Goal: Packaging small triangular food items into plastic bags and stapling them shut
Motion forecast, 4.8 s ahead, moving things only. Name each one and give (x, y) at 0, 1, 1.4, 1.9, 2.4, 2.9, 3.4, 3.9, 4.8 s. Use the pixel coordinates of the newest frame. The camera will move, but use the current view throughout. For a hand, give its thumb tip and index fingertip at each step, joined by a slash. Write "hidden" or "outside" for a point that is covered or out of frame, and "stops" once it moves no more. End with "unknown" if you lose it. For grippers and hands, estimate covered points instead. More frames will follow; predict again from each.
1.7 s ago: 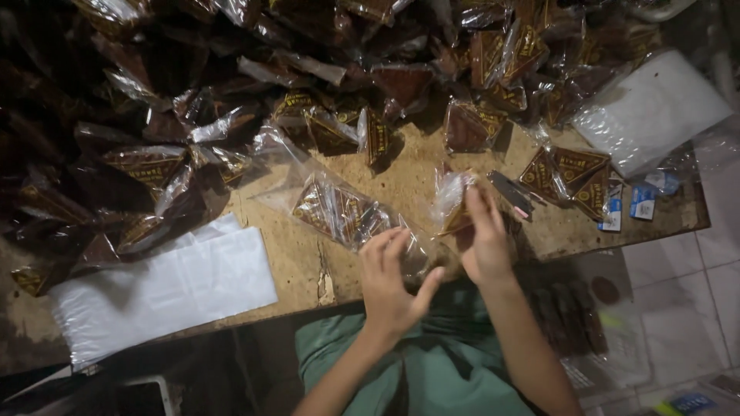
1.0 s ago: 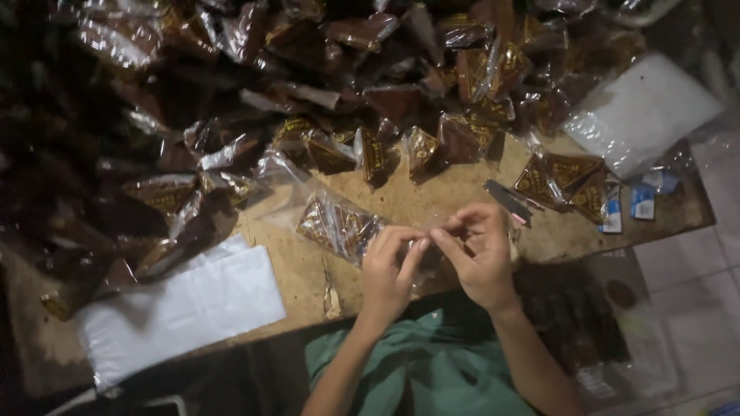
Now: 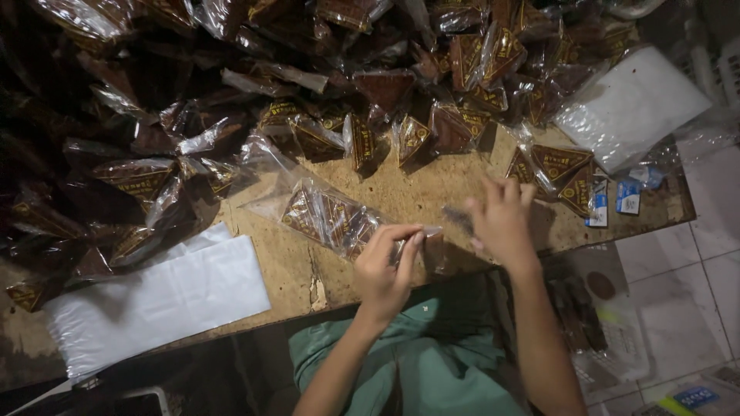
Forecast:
small stapler with pink tip: (465, 217) (486, 215) (464, 234) (514, 188) stops
wrapped brown triangular snack: (425, 248) (427, 256) (433, 257) (432, 293) (368, 273) (397, 250) (383, 248) (387, 243) (376, 237)
wrapped brown triangular snack: (523, 170) (523, 170) (523, 170) (523, 170) (542, 150) (448, 219) (424, 254) (453, 250) (410, 240)
left hand: (420, 234)/(421, 231) (427, 240)/(425, 238) (443, 248)/(440, 249) (419, 252)/(433, 249) (361, 239)/(337, 225) (438, 274)/(390, 225) (419, 275)/(393, 233) (417, 276)/(398, 239) (426, 280)/(405, 240)
right hand: (472, 201)/(479, 188) (521, 175)/(485, 193) (491, 212)/(457, 227) (500, 188)/(514, 182) (529, 167)/(537, 133) (428, 230)/(455, 199) (417, 275)/(424, 230) (453, 266)/(450, 239) (409, 260)/(413, 230)

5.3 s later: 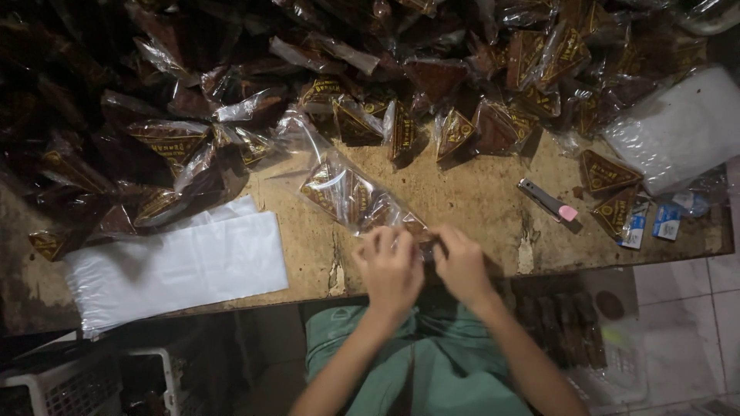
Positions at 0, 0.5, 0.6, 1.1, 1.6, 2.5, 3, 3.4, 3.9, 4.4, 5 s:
clear plastic bag of triangular snacks: (353, 196) (348, 195) (347, 189) (346, 179) (347, 182) (357, 187) (356, 197) (369, 196) (373, 219) (447, 256) (446, 263)
wrapped brown triangular snack: (453, 132) (453, 132) (453, 132) (440, 198) (447, 157) (425, 177) (427, 293) (417, 235) hidden hidden hidden
wrapped brown triangular snack: (497, 127) (497, 127) (497, 127) (497, 127) (494, 125) (474, 129) stops
left hand: (410, 259)/(406, 245) (357, 240)/(366, 249) (365, 248)/(374, 257) (390, 243)/(386, 245) (387, 246)/(384, 242) (406, 253)/(397, 255) (410, 273)/(412, 267) (431, 276)/(430, 270) (440, 288)/(438, 261) (461, 283)/(475, 227) (447, 282)/(445, 254)
right hand: (437, 253)/(429, 236) (421, 271)/(422, 270) (429, 229)/(433, 230) (449, 204)/(430, 182) (508, 162)/(514, 131) (405, 208)/(436, 170) (446, 307)/(422, 276) (427, 248)/(423, 229) (450, 252)/(433, 247) (612, 275)/(585, 220) (538, 295)/(545, 255)

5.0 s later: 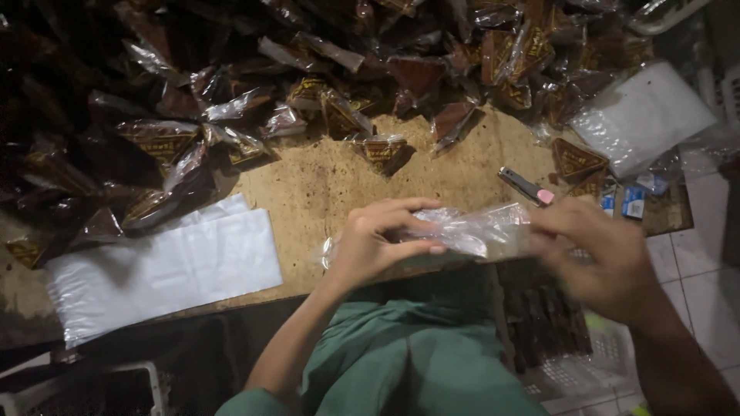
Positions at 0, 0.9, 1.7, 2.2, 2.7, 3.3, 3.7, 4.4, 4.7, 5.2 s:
small stapler with pink tip: (527, 186) (527, 186) (527, 186) (520, 181) (598, 187) (564, 228) (562, 187) (451, 181) stops
clear plastic bag of triangular snacks: (439, 233) (427, 261) (462, 223) (459, 217) (472, 214) (481, 203) (484, 216) (476, 283) (570, 323) (517, 298)
left hand: (441, 254)/(437, 229) (442, 273)/(440, 233) (478, 213)/(470, 221) (481, 240)/(461, 235) (498, 240)/(504, 218) (515, 244)/(512, 230) (526, 252)/(505, 233) (559, 382)/(551, 386) (543, 337)/(539, 331) (528, 313)/(524, 310)
right hand: (525, 259)/(528, 220) (455, 252)/(463, 258) (483, 231)/(482, 243) (515, 185)/(526, 177) (568, 176)/(594, 174) (634, 245)/(535, 223) (621, 166)/(547, 175) (497, 322)/(497, 289) (561, 329)/(572, 318) (503, 286)/(502, 281)

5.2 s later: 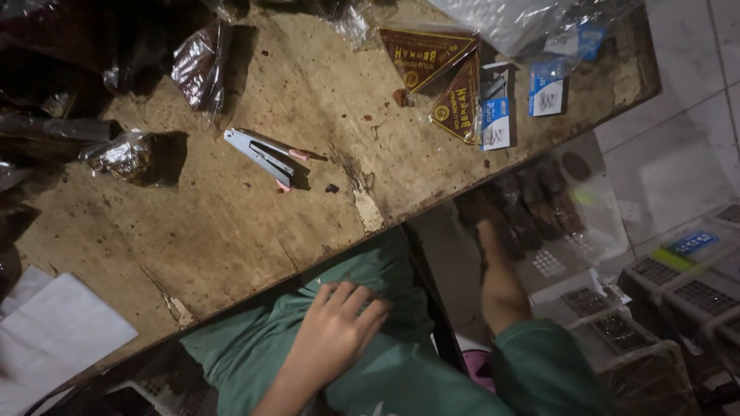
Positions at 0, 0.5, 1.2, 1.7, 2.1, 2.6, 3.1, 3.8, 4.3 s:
small stapler with pink tip: (264, 157) (264, 157) (264, 157) (296, 111) (312, 121) (331, 134) stops
clear plastic bag: hidden hidden hidden hidden hidden hidden outside (87, 289) (95, 291)
wrapped brown triangular snack: hidden hidden hidden hidden hidden hidden (194, 155) (200, 252) (192, 252)
left hand: (387, 312)/(382, 308) (380, 297)/(371, 300) (94, 308)/(73, 317) (71, 321)/(78, 328) (85, 315)/(80, 323) (37, 345)/(74, 334) outside/(6, 380) (163, 298)/(152, 289) (130, 292)/(140, 289)
right hand: (457, 198)/(459, 188) (524, 184)/(540, 182) (560, 175)/(596, 191) (282, 124)/(282, 93) unknown

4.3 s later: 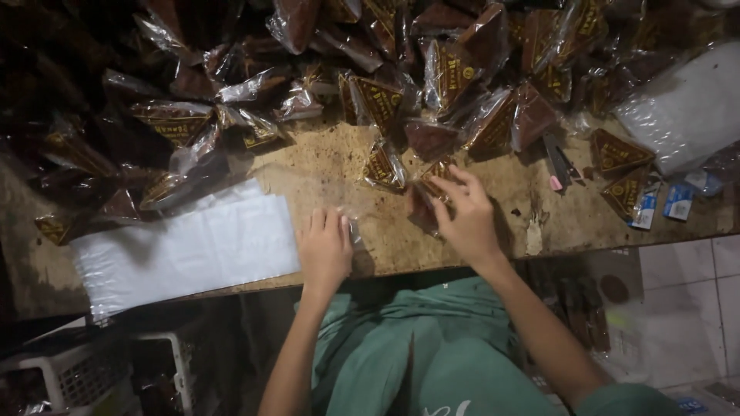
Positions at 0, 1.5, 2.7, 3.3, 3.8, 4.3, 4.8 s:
clear plastic bag: (318, 208) (344, 225) (359, 233) (342, 232) (355, 229) (344, 218) (341, 189)
wrapped brown triangular snack: (384, 168) (384, 168) (380, 180) (367, 229) (377, 234) hidden hidden
wrapped brown triangular snack: (425, 206) (368, 228) hidden hidden hidden hidden hidden
wrapped brown triangular snack: (430, 139) (430, 139) (425, 130) (439, 223) (412, 246) (399, 232) hidden
left hand: (345, 219)/(343, 222) (383, 265)/(379, 260) (378, 180)/(388, 166) (389, 242)/(366, 210) (424, 285)/(391, 219) (391, 249)/(368, 206) (432, 214)/(411, 180)
right hand: (433, 201)/(430, 179) (380, 240)/(380, 209) (421, 161)/(417, 141) (441, 245)/(432, 217) (402, 266)/(423, 232) (409, 246)/(401, 217) (462, 137)/(512, 105)

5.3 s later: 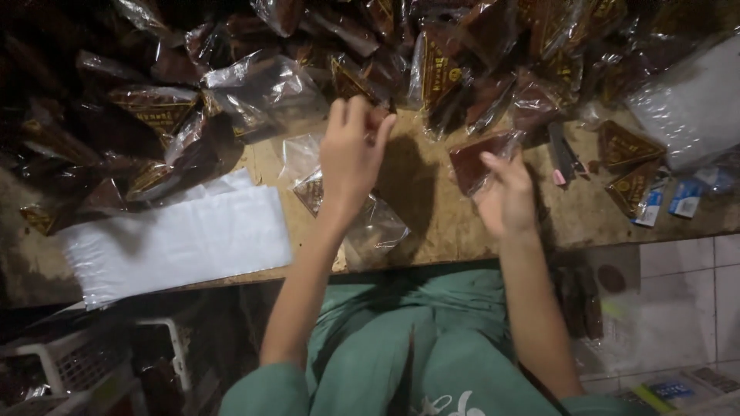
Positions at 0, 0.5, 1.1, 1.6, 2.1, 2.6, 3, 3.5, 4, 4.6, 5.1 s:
clear plastic bag: (347, 208) (334, 195) (338, 197) (330, 196) (340, 201) (328, 191) (324, 190) (297, 164) (300, 163) (308, 167) (306, 174)
wrapped brown triangular snack: (372, 119) (356, 210) hidden hidden hidden hidden hidden hidden hidden hidden hidden
wrapped brown triangular snack: (481, 162) (434, 173) (392, 230) (383, 218) hidden hidden hidden hidden hidden hidden hidden
wrapped brown triangular snack: hidden (357, 90) (357, 90) (357, 90) (349, 99) (373, 220) (363, 210) hidden hidden hidden hidden
wrapped brown triangular snack: (439, 72) (439, 72) (439, 72) (439, 72) (443, 83) (438, 224) (404, 233) hidden hidden hidden hidden
wrapped brown triangular snack: hidden hidden hidden hidden hidden (446, 104) (446, 104) (446, 104) (446, 104) (406, 148) (386, 216)
left hand: (395, 123)/(373, 127) (381, 231)/(372, 193) (372, 249)/(369, 245) (399, 250)/(384, 242) (365, 114)/(366, 103) (389, 231)/(371, 202) (406, 254)/(397, 221) (339, 215)/(329, 206) (353, 242)/(359, 238) (385, 220)/(385, 216) (388, 243)/(388, 240)
right hand: (484, 158)/(497, 132) (414, 178)/(451, 145) (403, 234)/(396, 207) (400, 242)/(394, 225) (425, 111)/(453, 85) (443, 233)/(436, 206) (408, 251)/(411, 184) (385, 233)/(374, 223) (476, 68)/(478, 37) (393, 160)/(414, 113) (405, 240)/(393, 212)

